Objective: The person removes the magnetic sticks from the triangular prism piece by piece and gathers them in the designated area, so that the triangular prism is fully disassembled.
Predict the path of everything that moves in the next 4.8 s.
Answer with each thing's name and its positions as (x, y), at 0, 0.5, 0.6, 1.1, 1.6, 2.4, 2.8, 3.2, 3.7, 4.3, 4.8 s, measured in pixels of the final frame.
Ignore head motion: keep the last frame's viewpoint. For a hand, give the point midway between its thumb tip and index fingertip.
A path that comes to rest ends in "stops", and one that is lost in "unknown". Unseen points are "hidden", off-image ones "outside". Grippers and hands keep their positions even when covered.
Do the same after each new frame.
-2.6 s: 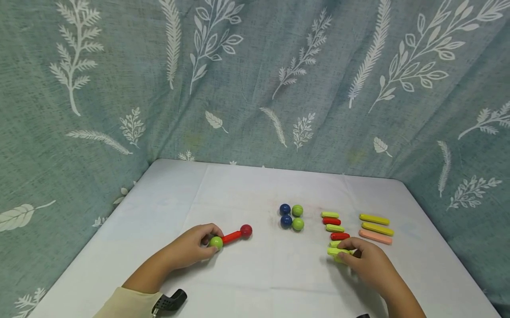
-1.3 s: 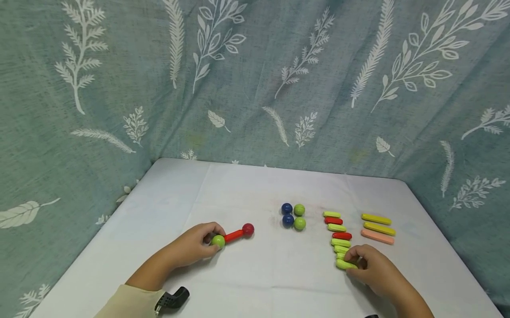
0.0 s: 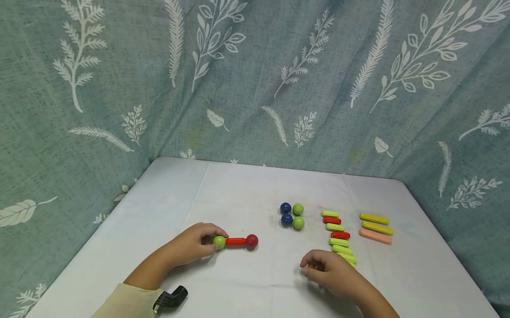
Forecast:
red magnetic ball: (252, 241) (251, 243) (251, 244) (252, 243) (252, 242) (254, 243) (254, 244) (255, 245) (268, 238) (283, 233) (284, 233)
right hand: (291, 267) (271, 265) (267, 263) (254, 240) (238, 243) (237, 244) (238, 248) (238, 246) (252, 237) (270, 233) (272, 232)

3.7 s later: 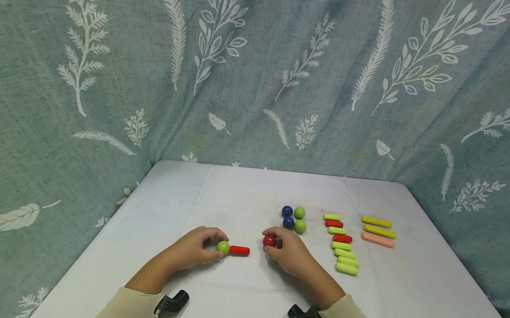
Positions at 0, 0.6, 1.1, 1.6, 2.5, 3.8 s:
red magnetic ball: (269, 241) (285, 236) stops
short red magnetic stick: (239, 251) (240, 251) (239, 251) (240, 253) (244, 260) (249, 261)
right hand: (254, 240) (272, 236) (274, 235) (261, 239) (237, 262) (242, 261)

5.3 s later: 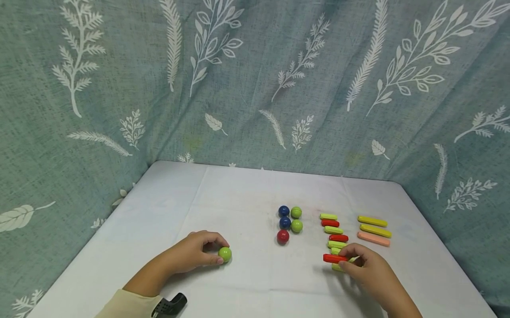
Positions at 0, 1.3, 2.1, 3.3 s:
short red magnetic stick: (335, 259) (343, 280) stops
green magnetic ball: (225, 254) (225, 255) (265, 235) (298, 236)
left hand: (217, 254) (217, 255) (258, 236) (290, 236)
right hand: (327, 259) (337, 265) (334, 251) (332, 252)

